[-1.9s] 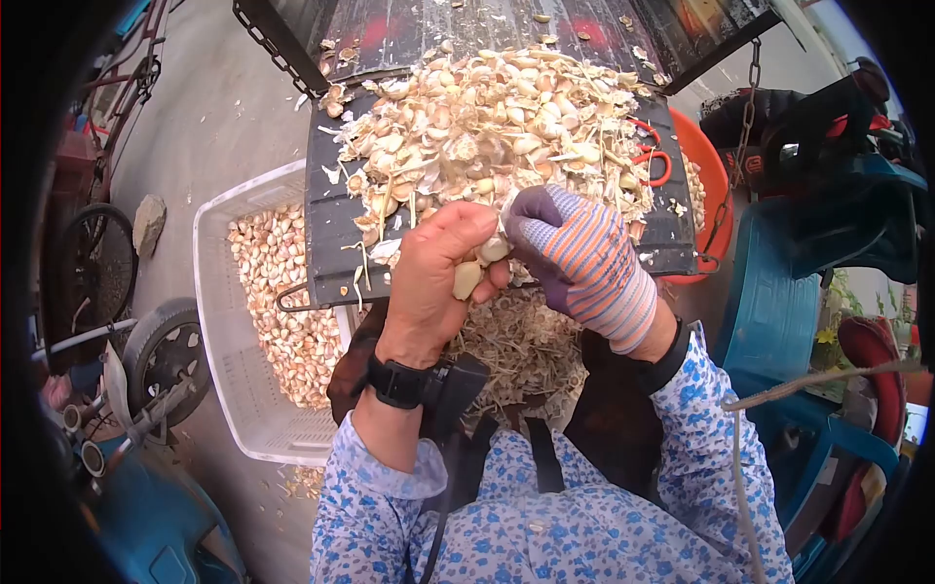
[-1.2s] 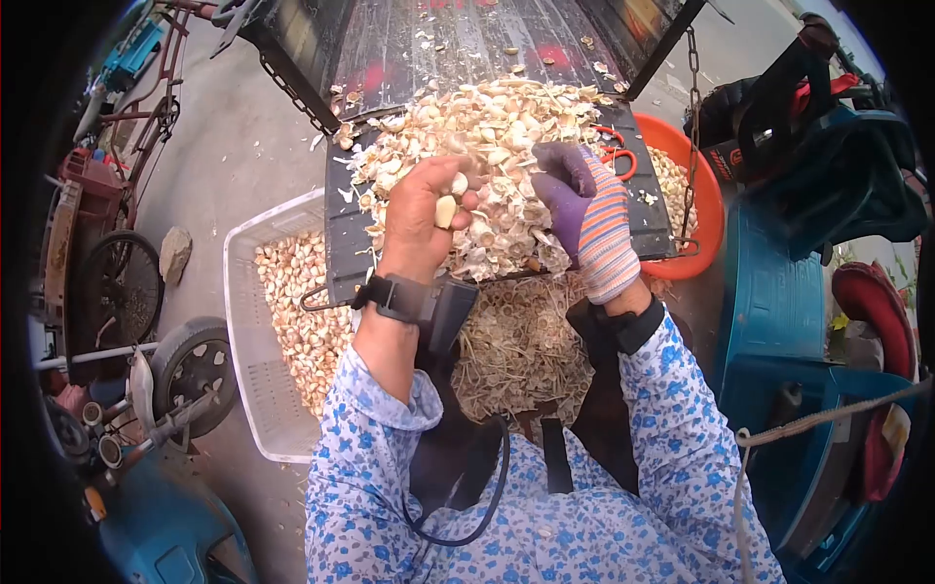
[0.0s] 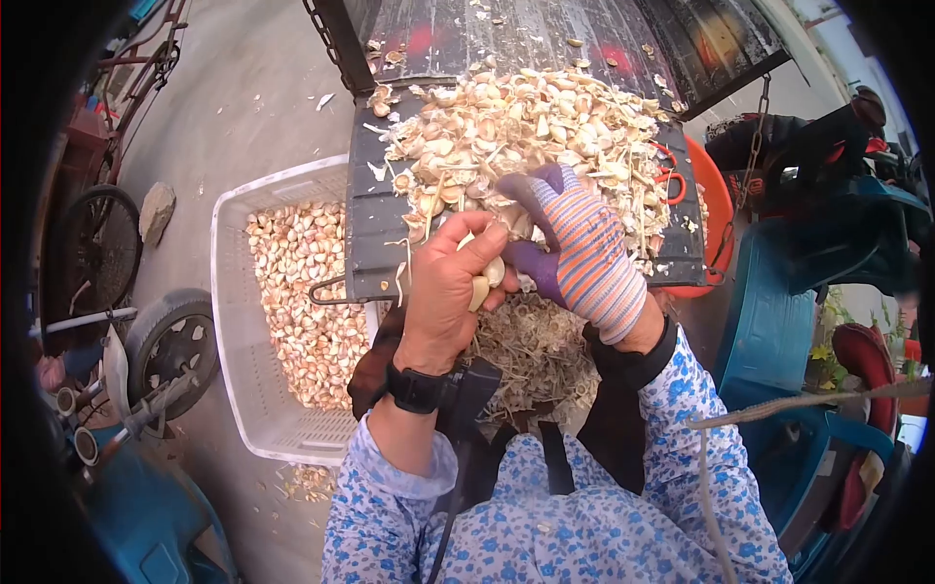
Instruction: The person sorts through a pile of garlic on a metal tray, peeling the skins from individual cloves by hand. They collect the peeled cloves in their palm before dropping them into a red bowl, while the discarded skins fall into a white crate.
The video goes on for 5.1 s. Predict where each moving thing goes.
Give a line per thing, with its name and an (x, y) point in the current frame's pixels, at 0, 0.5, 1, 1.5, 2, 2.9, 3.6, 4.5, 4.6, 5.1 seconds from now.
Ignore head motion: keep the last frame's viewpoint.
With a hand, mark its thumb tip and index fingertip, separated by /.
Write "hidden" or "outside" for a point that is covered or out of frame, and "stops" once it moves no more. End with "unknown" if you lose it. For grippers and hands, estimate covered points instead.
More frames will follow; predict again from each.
handful of peeled garlic cloves: (485, 282) (572, 394) (741, 283) hidden hidden hidden hidden hidden hidden hidden
garlic clove: (514, 222) (622, 351) (693, 352) (720, 336) (671, 403) (655, 439) (662, 370) (673, 365) (714, 326) hidden
left hand: (492, 224)/(501, 228) (580, 335)/(598, 341) (754, 233)/(752, 259) (722, 344)/(716, 347) (672, 409)/(672, 388) (660, 448)/(664, 438) (664, 367)/(664, 346) (674, 333)/(686, 355) (666, 309)/(660, 322) (645, 246)/(628, 229)
right hand: (515, 248)/(508, 189) (604, 369)/(617, 328) (703, 344)/(689, 333) (722, 352)/(734, 323) (688, 417)/(697, 387) (682, 418)/(676, 407) (656, 389)/(671, 353) (666, 372)/(672, 351) (706, 334)/(717, 313) (728, 220)/(731, 203)

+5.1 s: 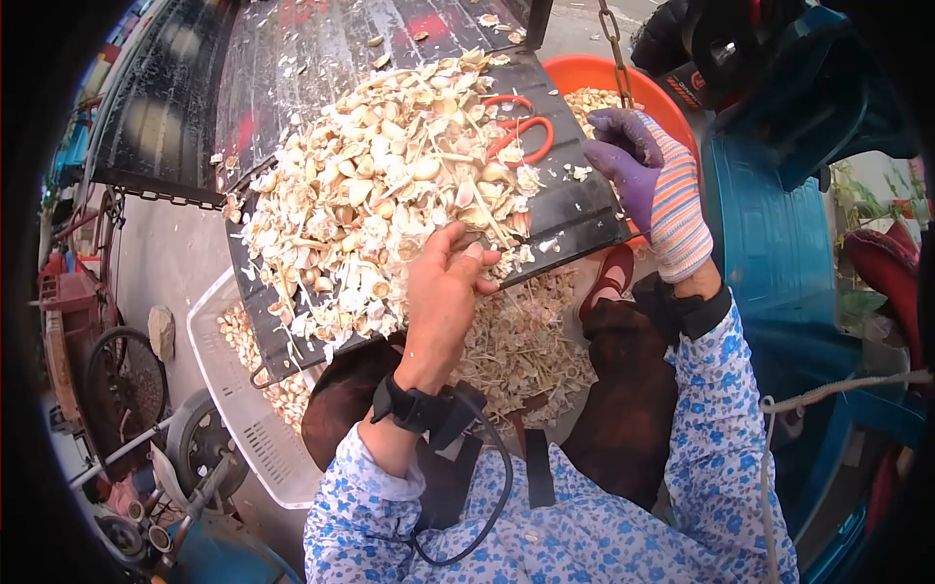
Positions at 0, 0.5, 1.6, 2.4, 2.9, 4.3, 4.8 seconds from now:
handful of peeled garlic cloves: hidden hidden (380, 238) (379, 255) (307, 251) (253, 272) (243, 281)
left hand: (474, 245)/(465, 226) (455, 223)/(457, 212) (357, 219)/(389, 208) (364, 226)/(388, 213) (284, 241)/(297, 231) (227, 261)/(241, 250) (218, 268)/(231, 262)
right hand: (587, 155)/(593, 125) (511, 161)/(505, 144) (414, 181)/(408, 158) (390, 235)/(370, 202) (355, 200)/(349, 181) (350, 240)/(342, 227) (344, 219)/(326, 204)

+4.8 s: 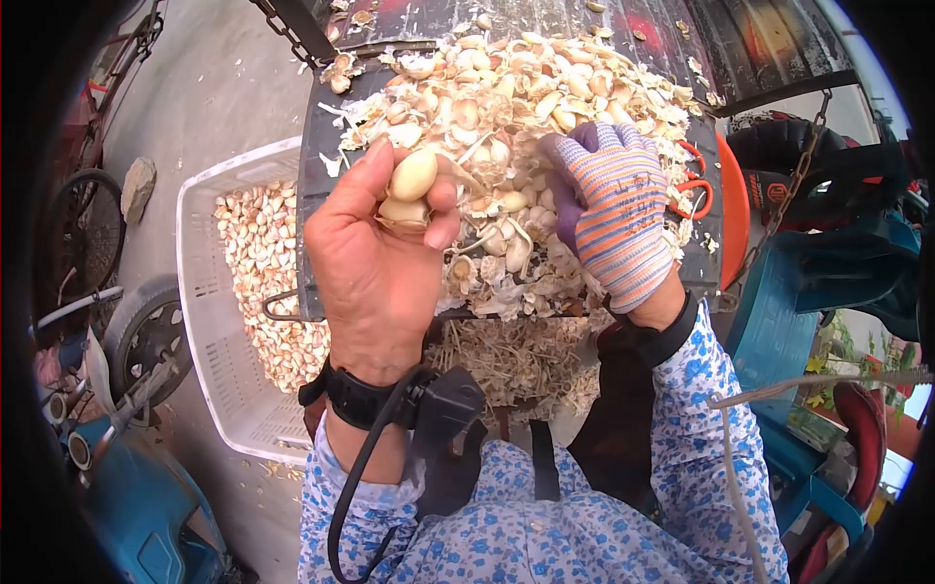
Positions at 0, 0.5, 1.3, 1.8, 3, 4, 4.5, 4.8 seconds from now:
handful of peeled garlic cloves: (409, 190) (400, 189) (470, 189) (409, 196) (442, 211) (527, 249) (569, 257) (540, 241)
garlic clove: hidden hidden hidden hidden hidden (607, 197) (602, 212) (570, 192)
left hand: (366, 146)/(403, 150) (372, 152)/(390, 144) (406, 135)/(483, 117) (373, 136)/(417, 142) (420, 150)/(460, 164) (555, 194)/(557, 195) (594, 203)/(598, 215) (556, 173)/(568, 189)
right hand: (563, 184)/(558, 156) (522, 205)/(523, 179) (587, 232)/(582, 213) (608, 180)/(610, 150) (619, 200)/(605, 167) (602, 224)/(606, 179) (608, 232)/(612, 210) (576, 200)/(581, 191)

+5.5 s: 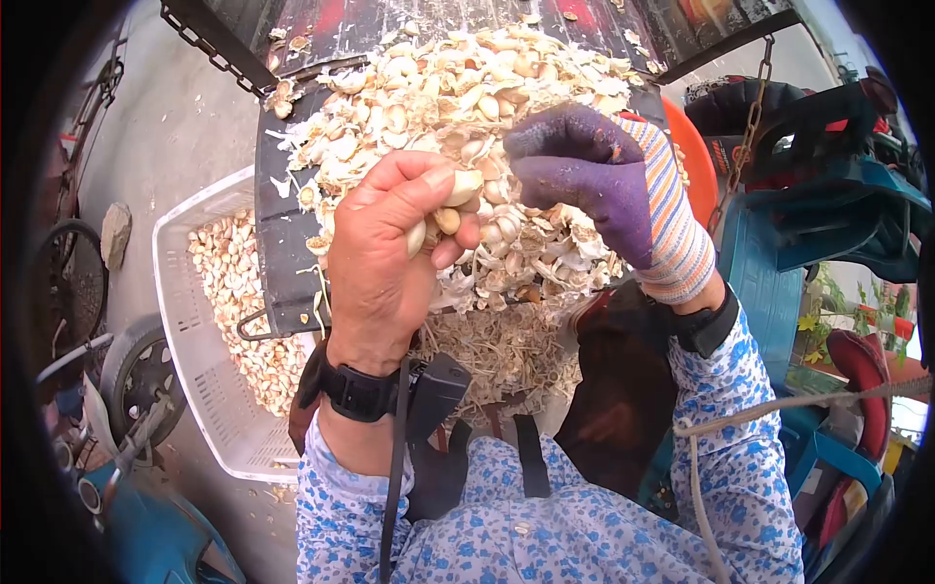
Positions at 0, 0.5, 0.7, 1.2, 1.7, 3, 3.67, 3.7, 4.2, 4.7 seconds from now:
handful of peeled garlic cloves: (435, 226) hidden hidden hidden (554, 194) (626, 274) (733, 168) (730, 180) hidden hidden
garlic clove: (463, 185) (547, 240) (590, 257) hidden hidden hidden hidden hidden hidden hidden
left hand: (437, 174)/(448, 172) (531, 228)/(533, 228) (583, 251)/(581, 254) (662, 265)/(658, 269) (539, 147)/(559, 159) (645, 266)/(641, 245) (744, 117)/(707, 132) (748, 120)/(699, 131) (664, 280)/(659, 272) (597, 229)/(594, 219)
right hand: (524, 168)/(510, 146) (563, 251)/(562, 232) (606, 271)/(606, 251) (626, 188)/(631, 175) (604, 104)/(605, 83) (668, 206)/(661, 196) (661, 296)/(651, 288) (659, 299)/(648, 288) (697, 279)/(688, 274) (636, 241)/(638, 222)

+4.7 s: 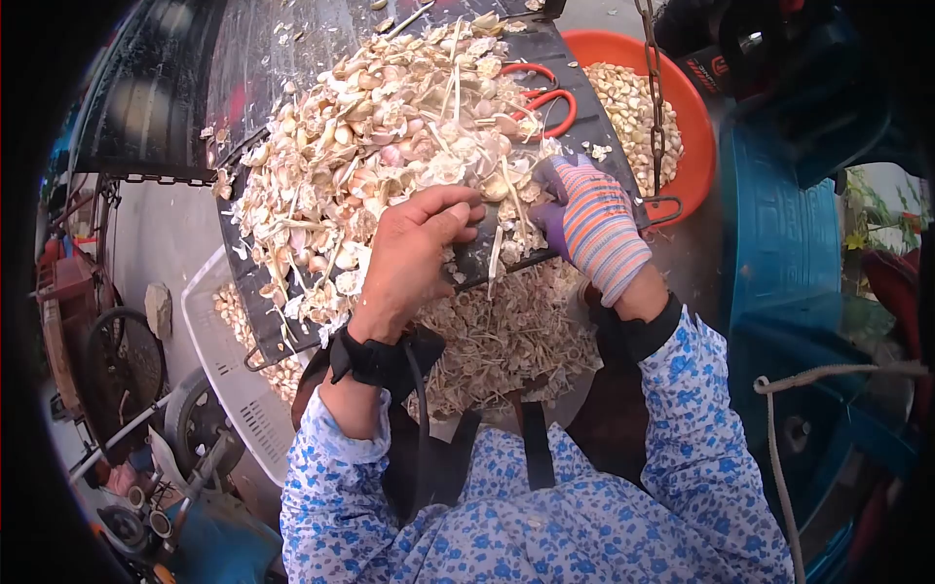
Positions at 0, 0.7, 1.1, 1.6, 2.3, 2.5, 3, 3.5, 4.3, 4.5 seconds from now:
garlic clove: hidden hidden hidden hidden (394, 258) (380, 293) hidden hidden hidden hidden
garlic clove: hidden hidden hidden hidden hidden hidden hidden (363, 231) (373, 243) (386, 256)
left hand: (463, 208)/(475, 196) (395, 310)/(385, 277) (406, 316)/(400, 281) (398, 312)/(387, 289) (346, 310)/(330, 292) (385, 311)/(379, 282) (213, 366)/(208, 360) (359, 244)/(361, 226) (374, 242)/(377, 233) (383, 255)/(384, 246)
right hand: (543, 201)/(546, 178) (487, 252)/(485, 233) (451, 312)/(447, 300) (429, 280)/(423, 260) (401, 266)/(398, 253) (388, 299)/(388, 288) (386, 250)/(384, 224) (373, 237)/(368, 213) (375, 234)/(380, 223) (387, 233)/(391, 222)

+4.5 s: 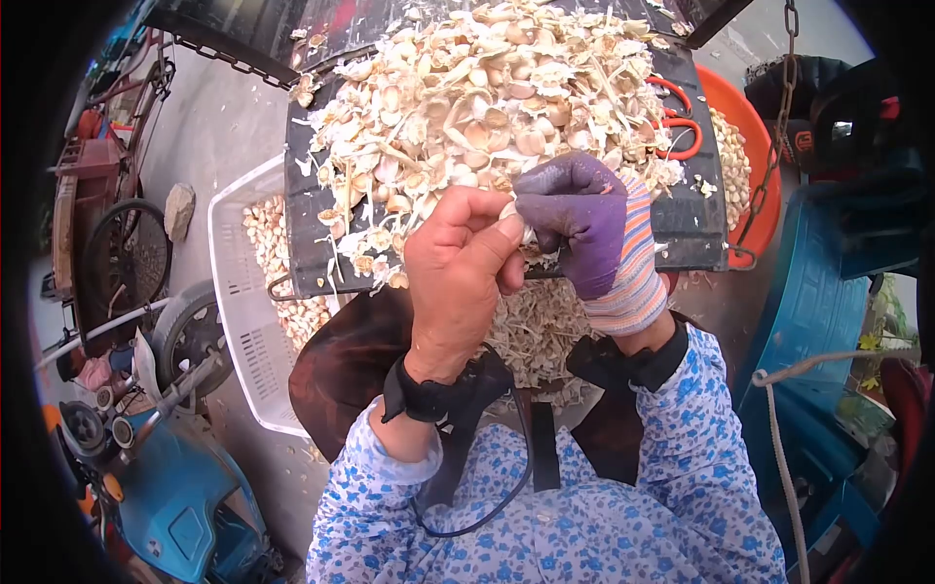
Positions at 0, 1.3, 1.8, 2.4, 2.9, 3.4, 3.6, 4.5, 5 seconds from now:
garlic clove: (514, 219) hidden hidden hidden (529, 358) (511, 407) (519, 416) hidden hidden
garlic clove: hidden hidden hidden hidden (547, 336) (511, 386) hidden hidden hidden
left hand: (514, 217)/(514, 207) (549, 324)/(554, 313) (535, 317)/(536, 306) (546, 302)/(545, 302) (518, 298)/(546, 326) (471, 352)/(542, 355) (518, 350)/(561, 355) (774, 104)/(713, 95) (598, 219)/(601, 210)
right hand: (527, 195)/(528, 185) (558, 327)/(566, 326) (548, 320)/(547, 316) (542, 311)/(543, 305) (571, 343)/(561, 320) (549, 391)/(551, 364) (525, 389)/(524, 352) (813, 263)/(801, 244) (649, 195)/(660, 166)

